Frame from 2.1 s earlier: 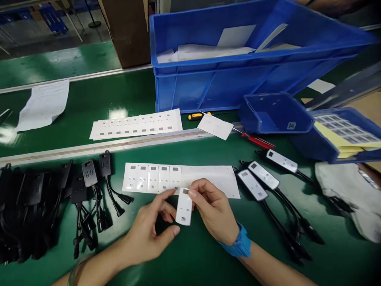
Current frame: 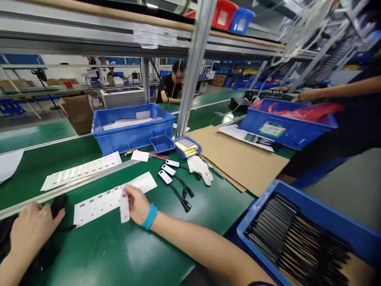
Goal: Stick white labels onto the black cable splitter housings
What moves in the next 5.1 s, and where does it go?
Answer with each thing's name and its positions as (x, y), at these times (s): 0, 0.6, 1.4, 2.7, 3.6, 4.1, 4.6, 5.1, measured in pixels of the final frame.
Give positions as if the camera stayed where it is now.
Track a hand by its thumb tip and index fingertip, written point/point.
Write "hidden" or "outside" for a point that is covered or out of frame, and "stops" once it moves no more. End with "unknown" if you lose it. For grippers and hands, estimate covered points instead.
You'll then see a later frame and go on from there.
white label: (124, 208) (124, 209) (118, 227) stops
black cable splitter: (58, 210) (106, 238) (118, 244) (116, 246) stops
left hand: (67, 208)/(53, 214) (102, 216)/(105, 215) (123, 241)/(125, 217) stops
right hand: (124, 183)/(127, 192) (128, 193)/(130, 198) (117, 218)/(122, 215) (119, 218)/(121, 216) stops

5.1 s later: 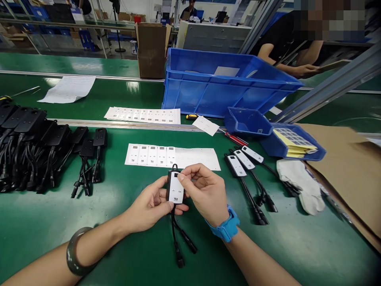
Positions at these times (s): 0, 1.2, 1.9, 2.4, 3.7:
white label: (176, 188) (171, 187) (170, 187) (167, 184) (148, 171)
black cable splitter: (174, 207) (170, 206) (168, 206) (167, 202) (152, 190)
black cable splitter with white label: (243, 180) (243, 180) (243, 180) (243, 180) (176, 193)
left hand: (181, 202)/(182, 179) (166, 180)/(176, 174) (167, 182)/(175, 176) (170, 185)/(168, 170) (163, 178)/(157, 167)
right hand: (180, 174)/(182, 178) (160, 209)/(170, 155) (165, 201)/(169, 156) (170, 192)/(166, 155) (170, 181)/(163, 171)

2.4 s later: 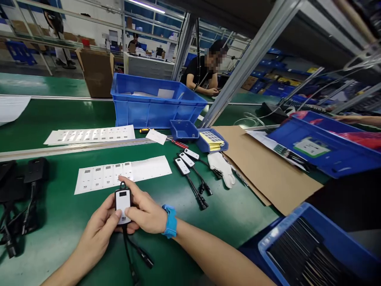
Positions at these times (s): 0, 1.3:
white label: (123, 207) (99, 199)
black cable splitter: (124, 226) (105, 219)
black cable splitter with white label: (188, 176) (126, 214)
left hand: (124, 207)/(125, 190) (115, 203)/(110, 192)
right hand: (127, 214)/(120, 177) (121, 204)/(116, 194)

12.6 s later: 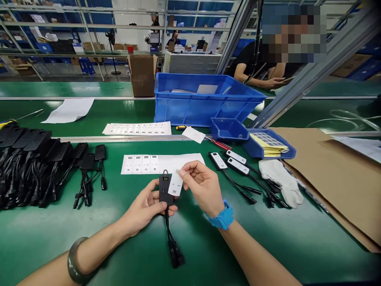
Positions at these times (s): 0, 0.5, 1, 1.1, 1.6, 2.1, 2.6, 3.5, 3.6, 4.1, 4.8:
white label: (176, 183) (169, 191) (170, 192) (169, 192) (170, 192) (170, 191) (161, 187) (159, 181) (158, 179) (218, 149) (218, 149)
black cable splitter: (167, 208) (169, 211) (170, 213) (170, 213) (170, 213) (169, 211) (161, 208) (162, 201) (162, 199) (224, 163) (224, 163)
white label: (154, 164) (154, 164) (154, 164) (154, 164) (154, 164) (154, 164) (154, 164) (154, 164) (154, 164) (154, 164) (150, 175)
white label backing sheet: (163, 164) (163, 164) (163, 164) (163, 164) (163, 164) (163, 164) (163, 164) (163, 164) (163, 164) (163, 164) (166, 173)
left hand: (170, 201)/(169, 185) (172, 206)/(171, 183) (172, 204)/(171, 183) (172, 204)/(171, 183) (173, 204)/(172, 185) (173, 203)/(171, 187) (156, 186)/(162, 182) (163, 182)/(160, 173) (160, 179)/(156, 169) (156, 188)/(159, 174) (139, 188)/(149, 172)
right hand: (179, 171)/(182, 173) (171, 180)/(173, 181) (171, 181)/(173, 181) (171, 181)/(173, 181) (171, 181)/(174, 182) (170, 180)/(175, 174) (155, 205)/(159, 169) (162, 184)/(157, 163) (157, 187)/(158, 161) (196, 166)/(188, 150) (160, 163)/(158, 166)

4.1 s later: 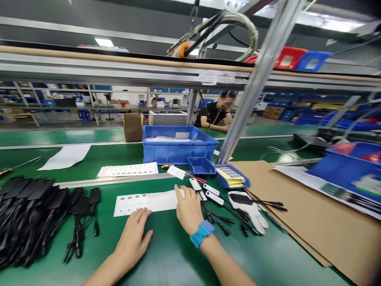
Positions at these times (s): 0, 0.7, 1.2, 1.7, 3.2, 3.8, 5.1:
white label: (143, 202) (144, 213) (148, 212) (159, 203) (157, 222) (157, 221) (159, 197)
black cable splitter: (79, 217) (79, 217) (91, 214) (145, 236) (159, 245) (158, 244) (163, 215)
white label backing sheet: (152, 203) (155, 213) (148, 201) stops
left hand: (150, 228)/(152, 213) (134, 230)/(143, 212) (105, 205)/(104, 193) (152, 223)/(148, 213) (161, 237)/(159, 214) (161, 236)/(159, 219) unknown
right hand: (182, 203)/(174, 188) (152, 202)/(151, 204) (159, 212)/(159, 210) (171, 199)/(171, 198) (159, 213)/(160, 213) (159, 213)/(161, 205) (156, 208)/(157, 186)

